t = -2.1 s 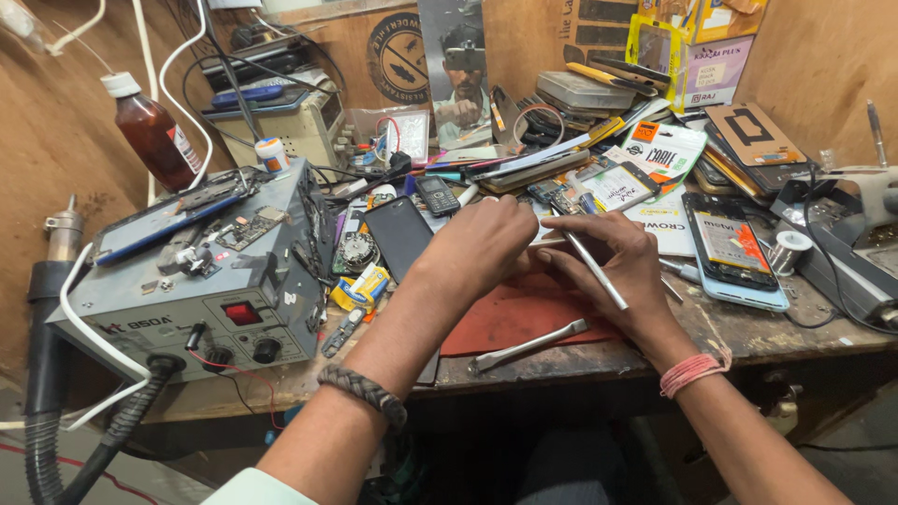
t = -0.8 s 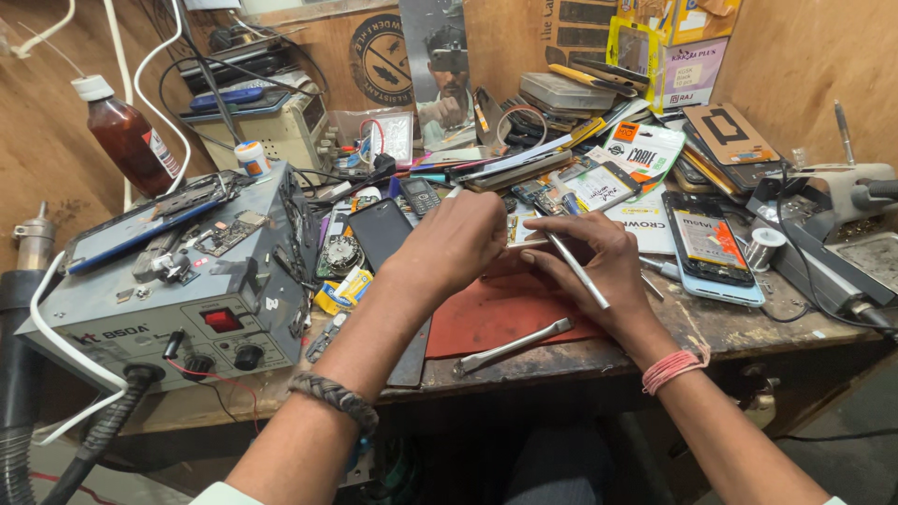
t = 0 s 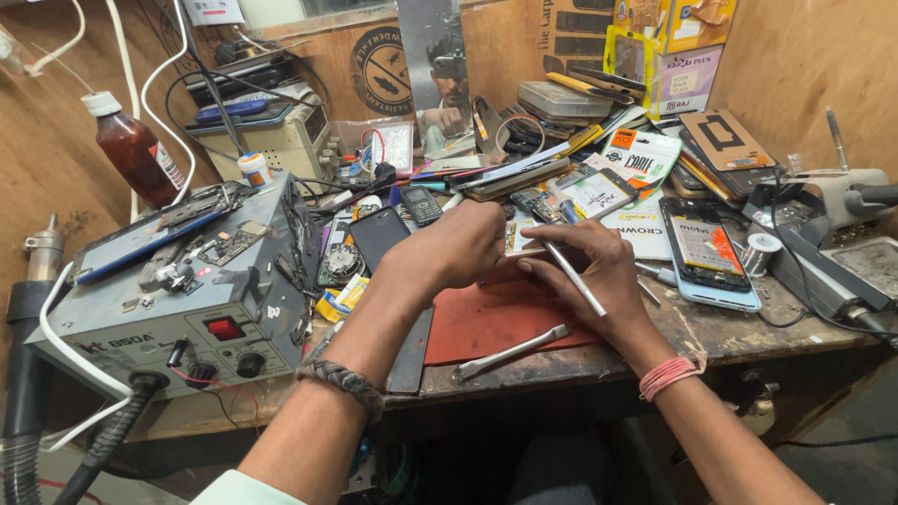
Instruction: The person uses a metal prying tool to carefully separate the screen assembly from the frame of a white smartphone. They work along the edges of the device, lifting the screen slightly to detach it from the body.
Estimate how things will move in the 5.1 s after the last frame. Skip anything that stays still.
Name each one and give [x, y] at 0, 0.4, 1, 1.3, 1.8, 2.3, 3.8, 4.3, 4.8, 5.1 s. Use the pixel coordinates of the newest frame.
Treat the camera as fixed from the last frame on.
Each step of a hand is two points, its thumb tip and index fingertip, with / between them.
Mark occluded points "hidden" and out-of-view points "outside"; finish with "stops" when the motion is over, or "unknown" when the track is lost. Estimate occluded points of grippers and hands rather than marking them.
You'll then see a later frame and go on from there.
white smartphone with rose-gold back: [516, 267] [514, 266] [535, 264] [534, 257] [542, 255] [542, 256] [550, 253] [539, 256] stops
silver pen-shaped prying tool: [572, 278] [571, 276] [591, 268] [584, 277] [566, 282] [568, 277] [546, 297] [568, 257] [553, 209] [558, 261]
left hand: [494, 241]/[487, 249] [488, 255]/[488, 246] [510, 263]/[500, 249] [511, 258]/[509, 249] stops
right hand: [524, 267]/[530, 230] [523, 265]/[530, 230] [549, 240]/[538, 214] [551, 256]/[556, 229] [534, 272]/[534, 254] [537, 270]/[534, 254] [530, 282]/[521, 262] [530, 256]/[530, 240] [528, 242]/[525, 232] [523, 260]/[521, 245]

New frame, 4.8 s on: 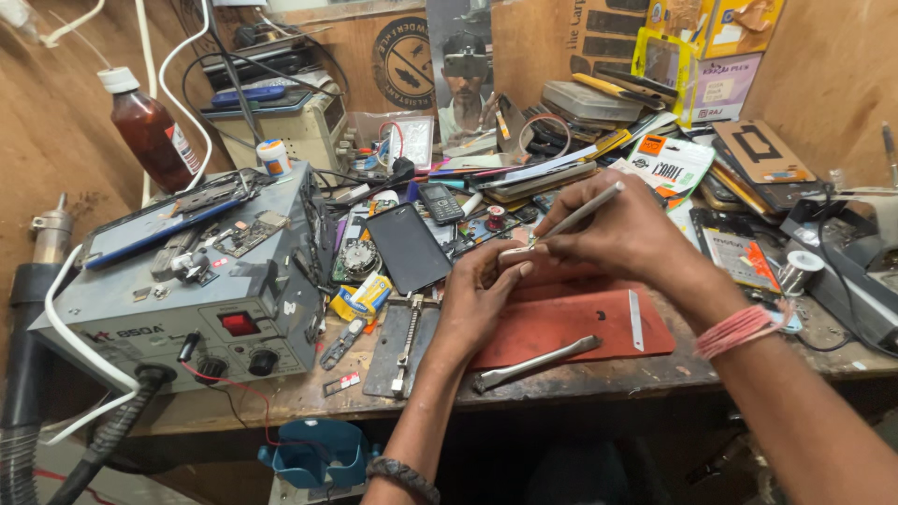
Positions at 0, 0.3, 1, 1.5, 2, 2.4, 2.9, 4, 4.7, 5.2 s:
silver pen-shaped prying tool: [578, 215] [583, 269] [576, 295] [595, 282] [590, 282] [598, 269] [570, 224] [602, 285] [586, 259] [580, 261]
left hand: [528, 267]/[531, 249] [528, 265]/[529, 249] [531, 264]/[534, 249] [532, 265]/[536, 252] [531, 264]/[537, 250] [531, 267]/[536, 246] [535, 266]/[538, 246] [532, 258]/[530, 241] [517, 250]/[516, 244] [519, 247]/[516, 235]
right hand: [550, 247]/[547, 236] [546, 265]/[544, 250] [547, 279]/[545, 260] [550, 268]/[553, 248] [550, 271]/[548, 248] [553, 265]/[551, 243] [549, 247]/[548, 237] [588, 247]/[582, 221] [568, 240]/[559, 220] [567, 245]/[556, 220]

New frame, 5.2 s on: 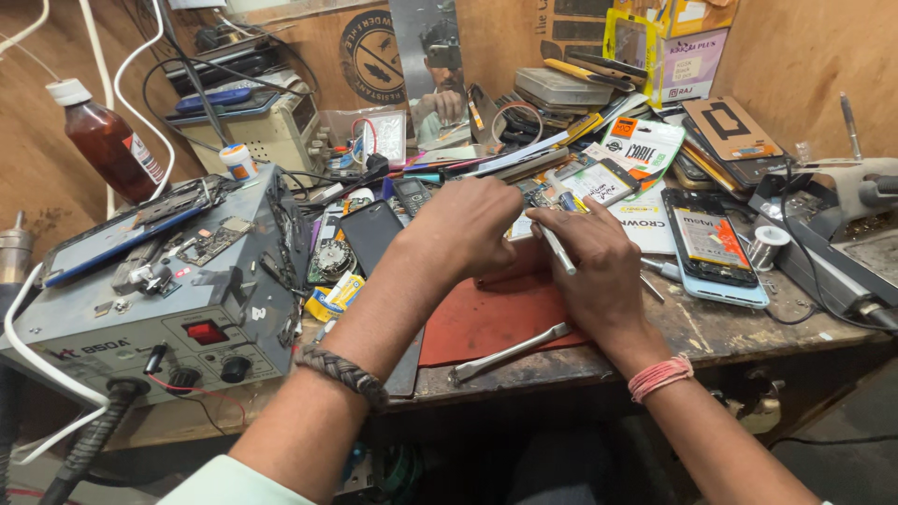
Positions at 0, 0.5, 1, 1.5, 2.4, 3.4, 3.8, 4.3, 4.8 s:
silver pen-shaped prying tool: [556, 248] [552, 246] [550, 246] [550, 247] [551, 251] [548, 250] [547, 250] [549, 251] [566, 277]
left hand: [497, 238]/[493, 225] [494, 245]/[488, 230] [494, 255]/[484, 229] [489, 242]/[478, 212] [488, 245]/[477, 236] [490, 253]/[480, 232] [484, 254]/[467, 239] [485, 194]/[475, 186] [501, 251]/[492, 237]
right hand: [543, 233]/[530, 209] [540, 231]/[530, 210] [537, 230]/[525, 209] [539, 231]/[527, 211] [537, 230]/[526, 210] [538, 231]/[527, 210] [539, 231]/[526, 212] [539, 229]/[526, 212] [532, 252]/[524, 229]

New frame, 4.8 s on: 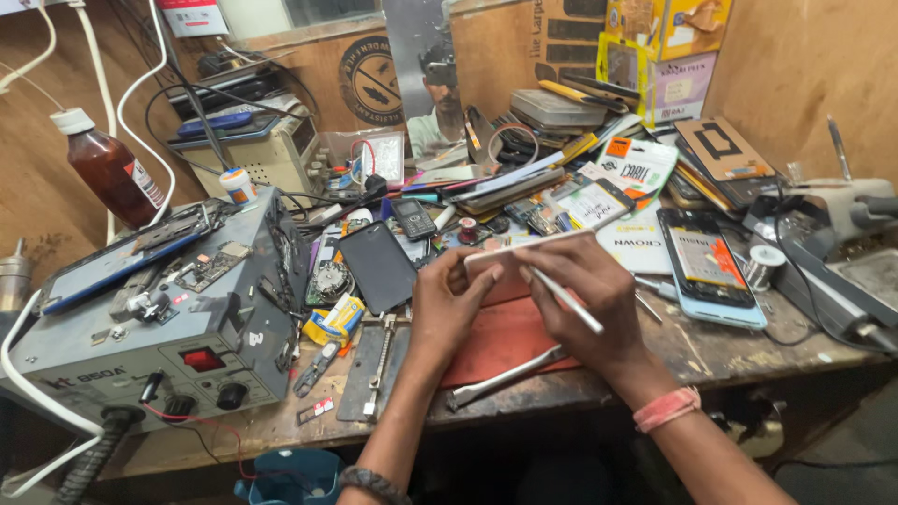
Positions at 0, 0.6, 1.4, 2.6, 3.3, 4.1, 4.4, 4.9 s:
silver pen-shaped prying tool: [564, 297] [559, 293] [562, 287] [535, 313] [541, 313] [552, 301] [558, 300] [577, 269]
left hand: [499, 270]/[490, 256] [508, 273]/[504, 257] [507, 274]/[503, 250] [509, 272]/[502, 248] [511, 277]/[508, 254] [509, 283]/[509, 260] [504, 281]/[508, 252] [480, 280]/[504, 262]
right hand: [529, 272]/[521, 250] [524, 280]/[515, 261] [524, 277]/[518, 258] [530, 296]/[512, 270] [528, 289]/[514, 262] [524, 275]/[522, 260] [523, 267]/[526, 260] [526, 268]/[525, 253]

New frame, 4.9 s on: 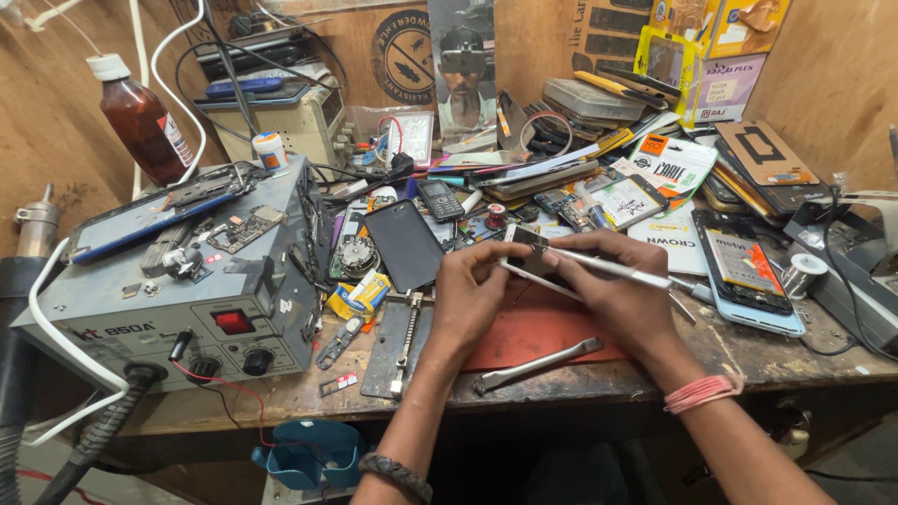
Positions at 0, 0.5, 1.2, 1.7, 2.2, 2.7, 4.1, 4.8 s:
silver pen-shaped prying tool: [605, 265] [600, 275] [592, 292] [584, 251] [578, 241] [587, 265] [579, 301] [582, 243]
left hand: [501, 268]/[527, 252] [508, 260]/[516, 238] [510, 250]/[516, 240] [512, 251]/[515, 240] [512, 252]/[516, 241] [512, 251]/[518, 245] [518, 248]/[523, 238] [517, 249]/[521, 237]
right hand: [552, 259]/[552, 245] [538, 295]/[541, 292] [536, 299]/[538, 287] [533, 277]/[536, 287] [538, 276]/[540, 283] [536, 288]/[539, 289] [536, 296]/[537, 284] [539, 276]/[540, 281]

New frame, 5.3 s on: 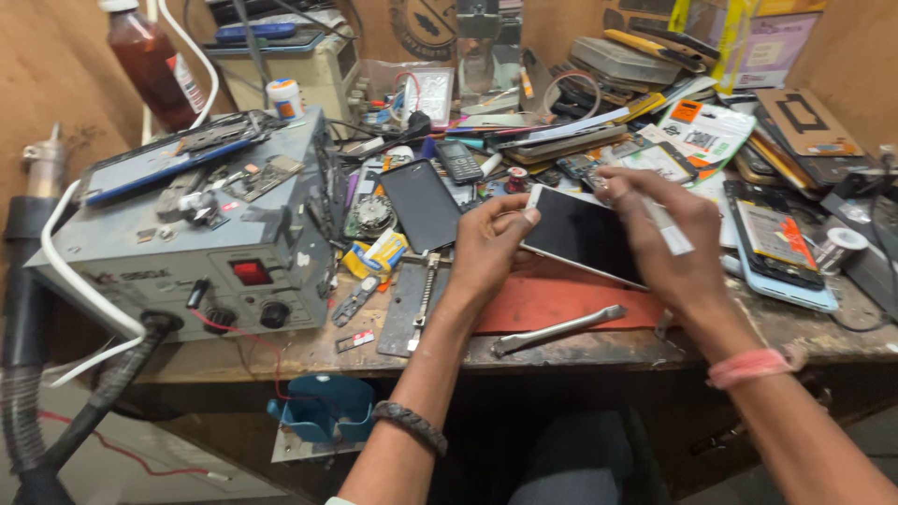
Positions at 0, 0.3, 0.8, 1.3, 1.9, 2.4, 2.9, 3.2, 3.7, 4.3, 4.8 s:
white smartphone with rose-gold back: [589, 237] [580, 233] [597, 209] [592, 210] [585, 215] [581, 219] [580, 221] [579, 219] [592, 213] stops
silver pen-shaped prying tool: [654, 215] [602, 237] [623, 227] [619, 231] [613, 238] stops
left hand: [534, 214]/[538, 202] [523, 208]/[536, 199] [543, 219]/[548, 215] [540, 216]/[548, 221] [546, 216]/[546, 235] [546, 215]/[542, 241] [544, 215]/[541, 242] [545, 215]/[543, 241] [532, 215]/[542, 229] [542, 210]/[550, 232] [550, 216]/[550, 242]
right hand: [611, 191]/[607, 174] [570, 272]/[569, 185] [574, 242]/[615, 169] [569, 242]/[613, 169] [560, 244]/[604, 171] [564, 251]/[600, 187] [560, 255]/[602, 189] [560, 257]/[602, 189] [570, 240]/[614, 180] stops

